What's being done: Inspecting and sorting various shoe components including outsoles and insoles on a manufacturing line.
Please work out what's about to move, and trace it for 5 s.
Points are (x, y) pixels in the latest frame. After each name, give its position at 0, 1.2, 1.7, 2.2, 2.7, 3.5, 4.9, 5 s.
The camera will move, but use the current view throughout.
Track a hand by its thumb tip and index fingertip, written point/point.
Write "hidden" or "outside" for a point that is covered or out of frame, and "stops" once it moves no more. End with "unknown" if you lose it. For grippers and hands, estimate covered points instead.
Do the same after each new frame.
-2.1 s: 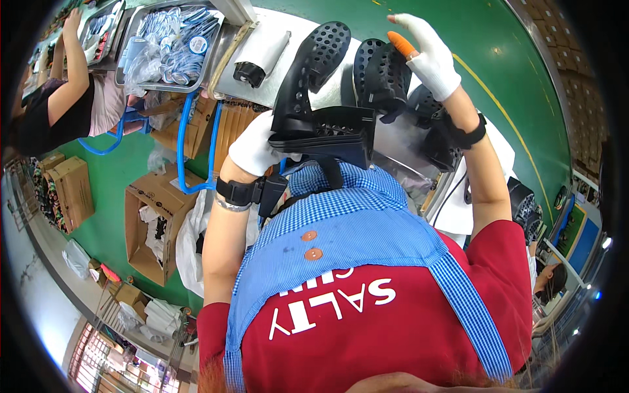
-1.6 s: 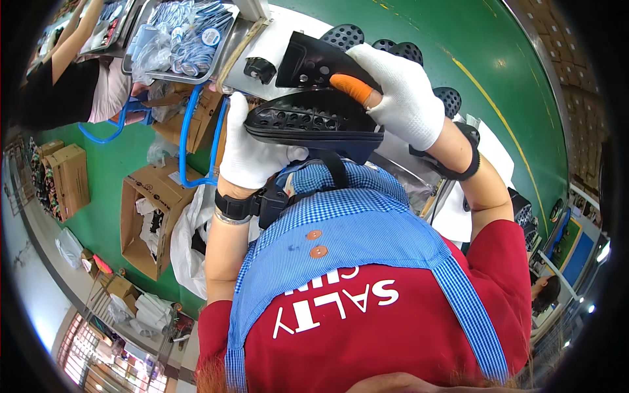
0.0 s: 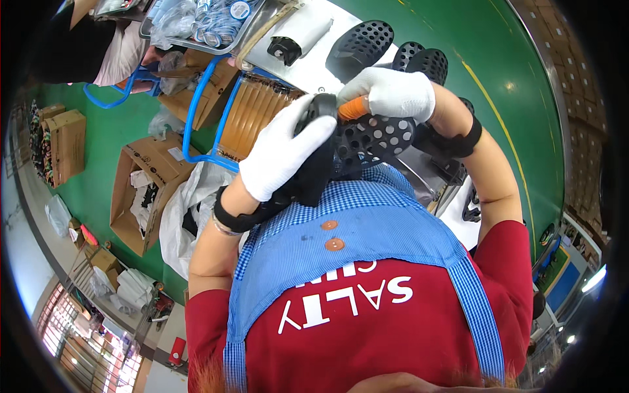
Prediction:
stack of black perforated shoe inserts: (319, 147) (310, 93) (332, 91) (345, 73) (395, 103) (344, 70) (446, 75) (445, 74)
black perforated shoe insert: (378, 133) (373, 55) (359, 44) stops
small stack of black shoe inserts: (428, 67) (428, 67) (428, 67) (423, 86) (444, 100) (463, 113) stops
left hand: (329, 121)/(319, 102) (275, 67)/(303, 63) (316, 66)/(318, 56) (340, 48)/(339, 35) (390, 74)/(393, 67) (308, 44)/(329, 37) (453, 102)/(456, 73) (452, 102)/(455, 73)
right hand: (355, 111)/(340, 114) (409, 75)/(395, 26) (380, 32)/(381, 19) (420, 117)/(428, 74) (456, 112)/(465, 90) (396, 106)/(396, 77) (420, 123)/(447, 97) (420, 122)/(447, 97)

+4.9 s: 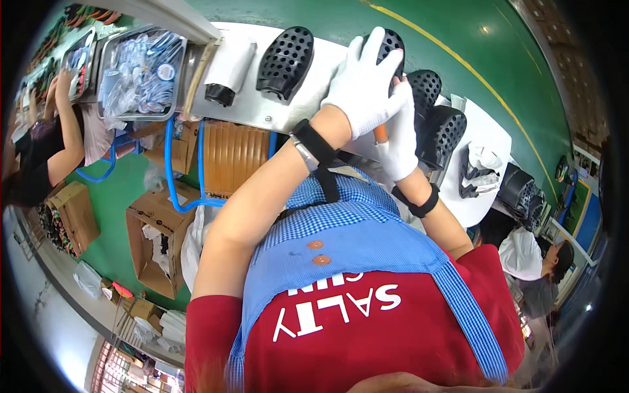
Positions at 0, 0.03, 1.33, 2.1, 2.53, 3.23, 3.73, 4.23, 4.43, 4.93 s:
stack of black perforated shoe inserts: (387, 57) (386, 57) (359, 79) stops
large white woven sack: (195, 246) (195, 246) (201, 262) (241, 254) (256, 259) (238, 249) stops
nested black perforated shoe inserts: hidden hidden hidden hidden hidden (259, 184) (263, 180) (263, 180) (266, 184) (239, 207)
left hand: (401, 88)/(396, 52) (400, 88)/(395, 53) (203, 215)/(201, 216) (266, 203)/(264, 204) (292, 205)/(296, 204) (255, 191)/(257, 190) (264, 180)/(259, 187) (268, 184)/(255, 177) (270, 188)/(261, 184) (241, 205)/(237, 210)
right hand: (375, 120)/(395, 83) (374, 119)/(395, 82) (218, 179)/(203, 176) (207, 158)/(196, 151) (212, 166)/(202, 148) (205, 169)/(200, 143) (208, 165)/(198, 138) (204, 169)/(198, 139) (201, 168)/(198, 141) (206, 165)/(206, 149)

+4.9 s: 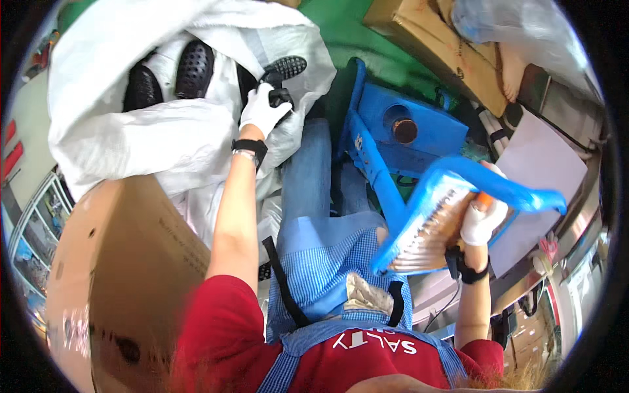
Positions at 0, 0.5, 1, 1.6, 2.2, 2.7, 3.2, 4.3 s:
nested black perforated shoe inserts: (276, 91) (325, 139) outside hidden outside (473, 239) (461, 234) (461, 234)
left hand: (287, 107)/(270, 90) (247, 171)/(251, 104) unknown
right hand: (484, 193)/(486, 168) (472, 217)/(499, 194) outside/(531, 379) unknown

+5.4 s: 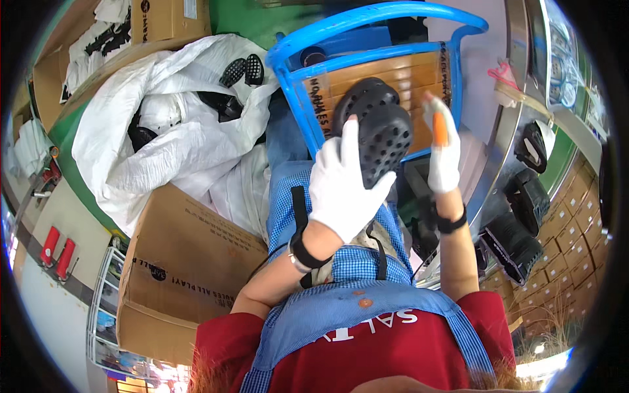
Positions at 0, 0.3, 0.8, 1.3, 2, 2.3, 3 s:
nested black perforated shoe inserts: (362, 96) (362, 96) (362, 96) (369, 108) (425, 87) stops
nested black perforated shoe inserts: (381, 140) (384, 116) (408, 137) (424, 100) (552, 264) (553, 261) (547, 245)
left hand: (384, 175)/(349, 116) (382, 157)/(357, 108) (370, 143)/(368, 114) (372, 136)/(344, 83) (503, 250)/(527, 187) (513, 254)/(541, 247) (491, 178)/(512, 165)
right hand: (429, 120)/(430, 97) (387, 142)/(415, 107) (427, 129)/(403, 117) (425, 95)/(444, 82) (489, 216)/(498, 195) (514, 248)/(519, 232) (459, 197)/(461, 181)

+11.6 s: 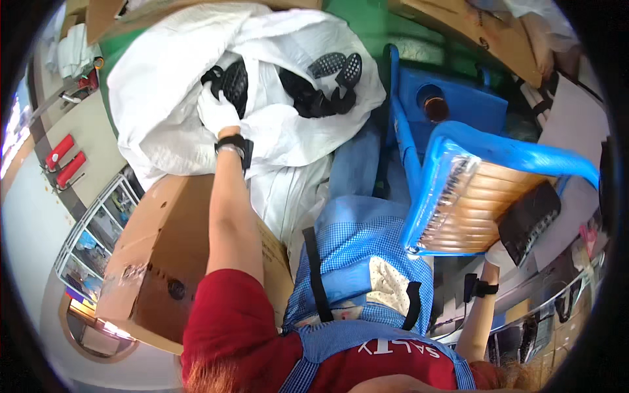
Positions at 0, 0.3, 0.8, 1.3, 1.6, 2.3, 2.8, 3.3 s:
bunch of black perforated shoe inserts: (230, 86) (213, 89) (263, 170) outside outside outside outside outside
left hand: (221, 92)/(210, 82) (199, 106)/(181, 102) (244, 194)/(223, 146) outside outside outside outside outside

